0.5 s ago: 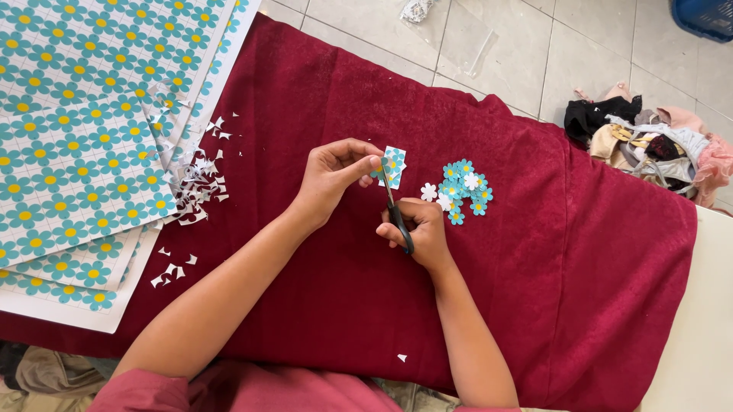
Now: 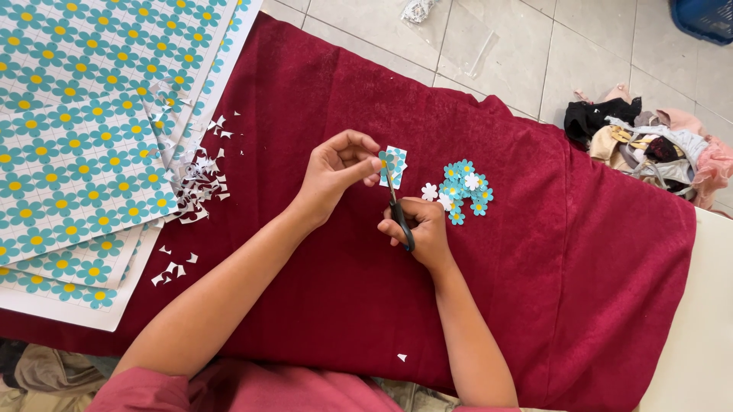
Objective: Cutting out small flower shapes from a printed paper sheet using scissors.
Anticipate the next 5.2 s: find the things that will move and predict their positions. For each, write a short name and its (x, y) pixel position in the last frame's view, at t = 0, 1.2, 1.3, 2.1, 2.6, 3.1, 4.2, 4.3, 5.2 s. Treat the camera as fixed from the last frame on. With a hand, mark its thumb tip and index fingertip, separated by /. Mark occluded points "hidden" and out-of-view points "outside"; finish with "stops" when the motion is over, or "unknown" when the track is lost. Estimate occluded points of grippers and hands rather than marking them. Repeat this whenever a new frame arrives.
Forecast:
small blue paper flower: (383, 166) (388, 170) (389, 170) (387, 164) (378, 159) (385, 175) (391, 182) (392, 181) (387, 176)
left hand: (381, 162)/(380, 146) (388, 171)/(386, 155) (387, 170)/(385, 154) (383, 171)/(385, 156) (376, 166)/(381, 143) (383, 168)/(383, 159) (391, 181)/(384, 176) (389, 182)/(383, 175) (385, 170)/(380, 165)

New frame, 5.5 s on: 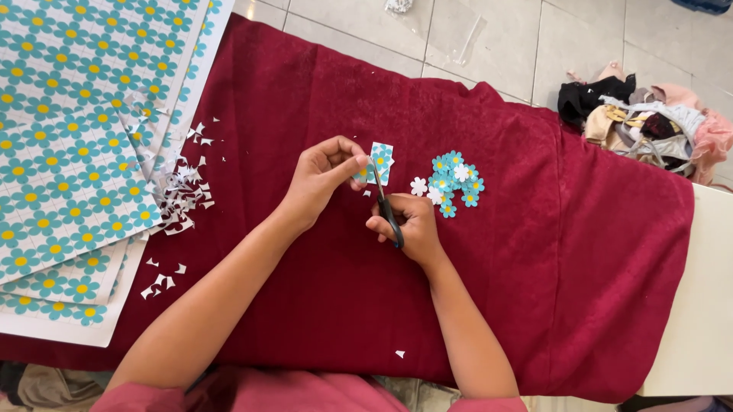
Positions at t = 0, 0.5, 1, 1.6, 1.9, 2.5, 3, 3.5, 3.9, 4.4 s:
left hand: (365, 159)/(364, 157) (371, 166)/(368, 161) (371, 167)/(368, 161) (376, 172)/(369, 155) (378, 179)/(373, 164) (370, 166)/(362, 156) (375, 175)/(369, 159) (371, 172)/(369, 156) stops

